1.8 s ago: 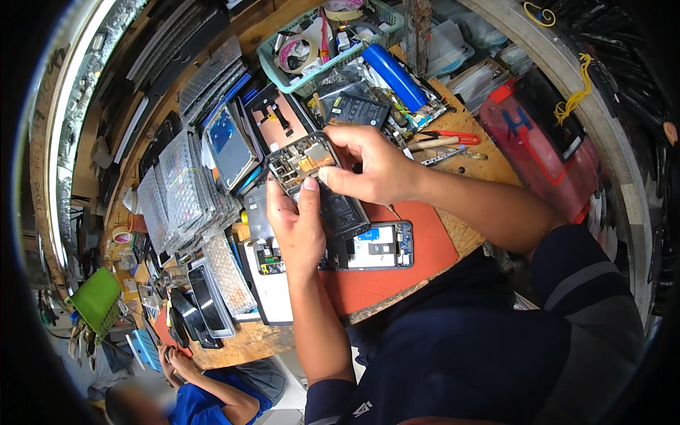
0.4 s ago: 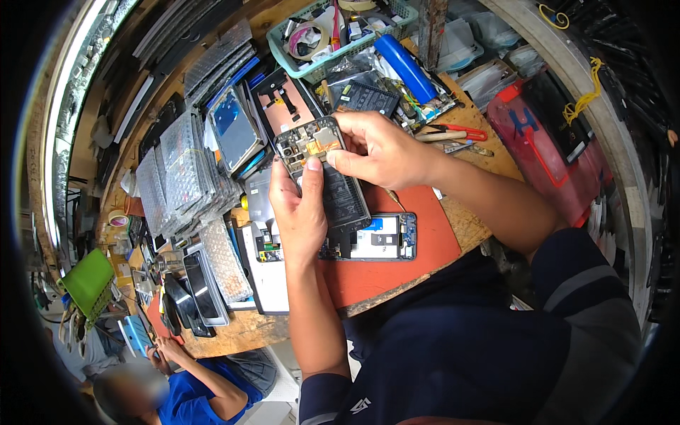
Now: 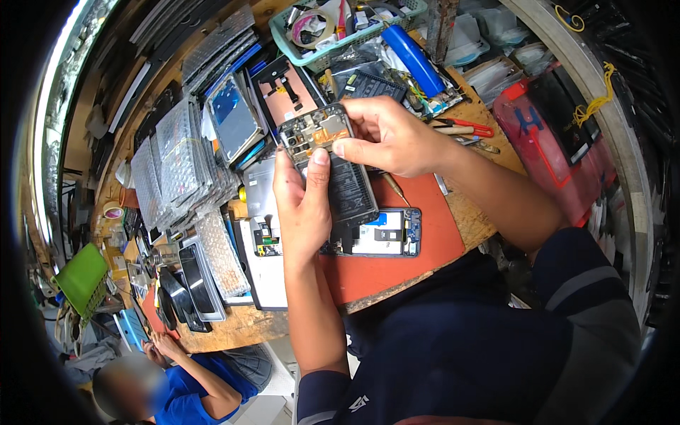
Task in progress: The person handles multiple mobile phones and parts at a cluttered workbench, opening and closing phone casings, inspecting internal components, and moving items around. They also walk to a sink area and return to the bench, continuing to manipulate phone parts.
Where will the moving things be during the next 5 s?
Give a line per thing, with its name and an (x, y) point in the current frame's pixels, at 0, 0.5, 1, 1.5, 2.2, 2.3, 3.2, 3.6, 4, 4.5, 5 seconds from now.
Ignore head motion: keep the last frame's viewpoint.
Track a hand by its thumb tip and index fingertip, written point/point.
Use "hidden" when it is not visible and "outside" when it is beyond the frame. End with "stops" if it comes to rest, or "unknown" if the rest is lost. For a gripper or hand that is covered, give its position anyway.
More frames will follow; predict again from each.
black smartphone with exposed back: (329, 165) (325, 166) (325, 157) (297, 154) (306, 188) stops
left hand: (320, 151)/(314, 133) (321, 150)/(312, 133) (291, 144)/(299, 130) (271, 154)/(264, 122) (252, 169)/(267, 153) (252, 170)/(265, 157) (265, 169)/(276, 159) (264, 164)/(277, 162) (266, 164)/(277, 165) (273, 160)/(276, 159) (276, 155)/(278, 154)
right hand: (334, 151)/(322, 142) (335, 152)/(326, 147) (330, 136)/(333, 136) (328, 195)/(301, 146) (314, 183)/(315, 181) (314, 184)/(320, 186) (317, 187)/(320, 184) (319, 184)/(321, 183) (318, 181)/(322, 184) (321, 180)/(321, 181) (326, 177)/(328, 180)

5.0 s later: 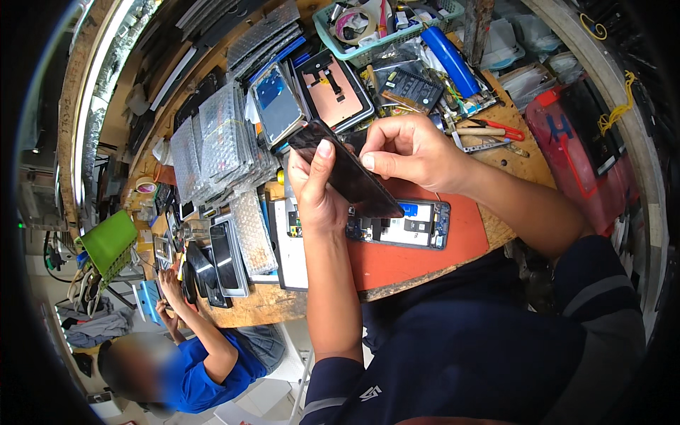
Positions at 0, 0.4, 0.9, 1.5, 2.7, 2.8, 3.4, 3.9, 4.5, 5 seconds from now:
black smartphone with exposed back: (345, 170) (345, 170) (346, 170) (346, 170) (301, 157) (309, 168) (312, 166) (307, 168) (306, 171) (313, 169)
left hand: (320, 140)/(321, 139) (321, 142)/(322, 139) (324, 143)/(321, 136) (321, 142)/(321, 134) (242, 173)/(273, 128) (256, 170)/(295, 124) (256, 167)/(303, 122) (252, 173)/(288, 123) (253, 179)/(281, 127) (261, 170)/(292, 122)
right hand: (366, 163)/(367, 167) (367, 163)/(366, 166) (367, 162)/(367, 166) (366, 162)/(366, 165) (361, 185)/(350, 181) (356, 193)/(348, 194) (361, 198)/(349, 196) (360, 200)/(346, 195) (355, 221)/(331, 176) (349, 214)/(342, 205)

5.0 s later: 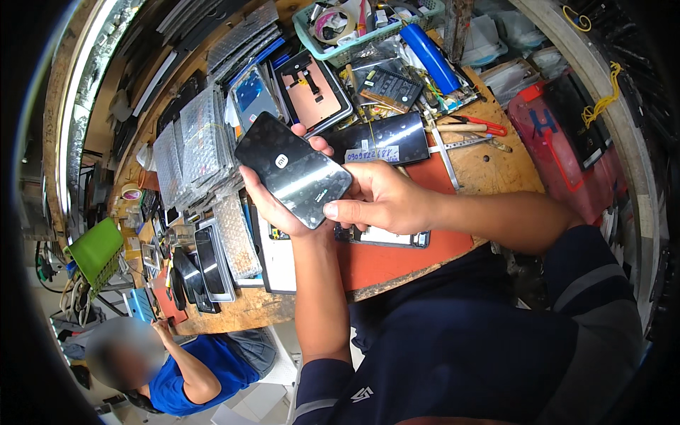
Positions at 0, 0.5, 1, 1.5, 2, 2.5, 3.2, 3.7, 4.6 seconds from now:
black smartphone with exposed back: (292, 169) (302, 166) (299, 167) (306, 159) (308, 137) (298, 140) (287, 140) (292, 140) (278, 139)
left hand: (241, 171)/(272, 122) (255, 160)/(293, 118) (244, 163)/(291, 123) (250, 157)/(299, 114) (294, 150)/(328, 114) (280, 158)/(322, 121) (288, 164)/(325, 124) (260, 158)/(324, 122) (238, 176)/(307, 117)
right hand: (329, 213)/(322, 204) (328, 206)/(342, 223) (327, 205)/(350, 223) (331, 165)/(360, 209) (345, 145)/(340, 186) (338, 167)/(338, 194) (329, 199)/(315, 174) (335, 172)/(343, 200) (344, 173)/(334, 183)

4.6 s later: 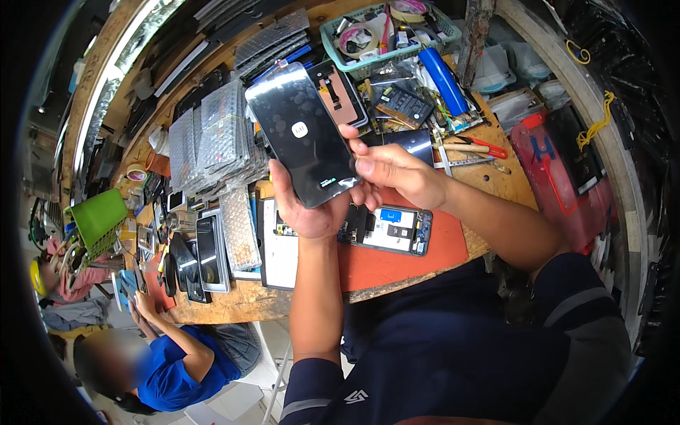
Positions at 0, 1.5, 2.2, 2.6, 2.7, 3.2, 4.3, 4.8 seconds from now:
black smartphone with exposed back: (303, 135) (290, 225) (236, 237) stops
blue opened phone with white battery bay: (386, 227) (386, 227) (386, 227) (386, 227) (386, 227) (384, 226) (376, 128) (364, 163)
left hand: (256, 166)/(329, 120) (312, 257)/(265, 221) (251, 241)/(210, 240) (347, 255)/(331, 242) (364, 251)/(340, 234) (347, 219)/(328, 204) (361, 138)/(346, 114) (342, 145)/(352, 141)
right hand: (357, 175)/(346, 184) (362, 154)/(373, 156) (356, 161)/(367, 157) (365, 135)/(376, 136) (364, 138)/(375, 137) (366, 191)/(372, 165) (364, 153)/(385, 78) (364, 140)/(361, 135)

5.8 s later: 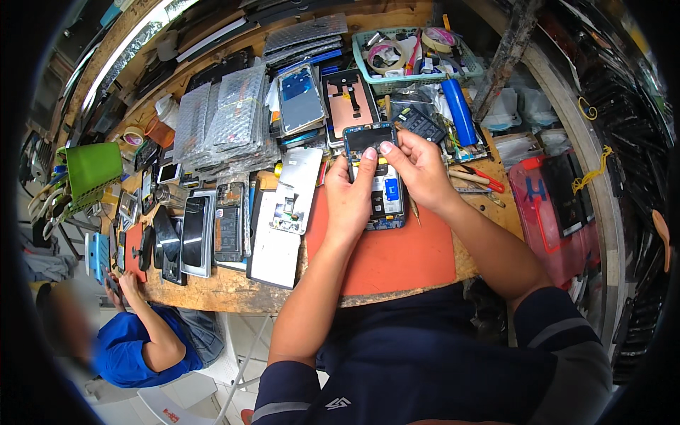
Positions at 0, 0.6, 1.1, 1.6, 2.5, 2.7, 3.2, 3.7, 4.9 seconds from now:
blue opened phone with white battery bay: (375, 176) (380, 209) (375, 237) (376, 244) stops
silver-backed display panel with flex cable: (296, 190) (300, 183) (274, 189) (231, 104) (226, 115) stops
black phone battery with orange strip: (420, 125) (420, 125) (420, 125) (420, 125) (405, 117) (378, 136) (368, 131) (356, 130) (417, 106)
translucent antistatic bag with white label: (413, 102) (413, 102) (413, 102) (413, 102) (413, 102) (413, 102) (411, 101) (403, 106) (401, 180)
left hand: (370, 151)/(376, 154) (303, 201)/(279, 189) (287, 218)/(245, 184) (250, 111)/(211, 105) (365, 146)/(364, 140) (374, 151)/(372, 144) (364, 147)/(364, 145) (357, 144)/(358, 145) (392, 168)/(380, 154)
right hand: (384, 144)/(380, 153) (369, 167)/(376, 183) (348, 206)/(361, 209) (355, 196)/(358, 190) (416, 111)/(412, 113) (392, 131)/(391, 129) (405, 126)/(411, 114) (416, 117)/(414, 111) (422, 107)/(418, 104)

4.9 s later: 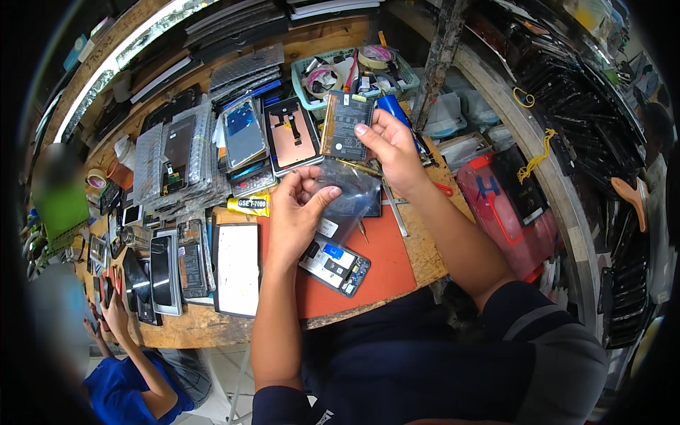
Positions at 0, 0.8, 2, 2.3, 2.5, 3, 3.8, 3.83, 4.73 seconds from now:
black phone battery with orange strip: (347, 126) (354, 120) (320, 168) (328, 204) (335, 202) (338, 225) stops
translucent antistatic bag with white label: (344, 200) (325, 200) (326, 190) (328, 203) (334, 199) (337, 223) stops
masking tape roll with pink core: (323, 82) (323, 82) (323, 82) (323, 82) (323, 82) (325, 78) (314, 176) (312, 173) (327, 158)
left hand: (335, 190)/(323, 177) (313, 176)/(314, 182) (316, 172)/(316, 167) (312, 171)/(311, 166) (318, 173)/(309, 160) (265, 168)/(265, 160) (330, 193)/(287, 143) (336, 199)/(285, 145) (312, 179)/(309, 170)
right hand: (357, 126)/(354, 124) (376, 115)/(372, 111) (338, 165)/(330, 133) (330, 171)/(319, 151) (338, 148)/(334, 143) (328, 80)/(336, 75) (335, 189)/(316, 181) (334, 189)/(316, 181) (328, 194)/(316, 162)

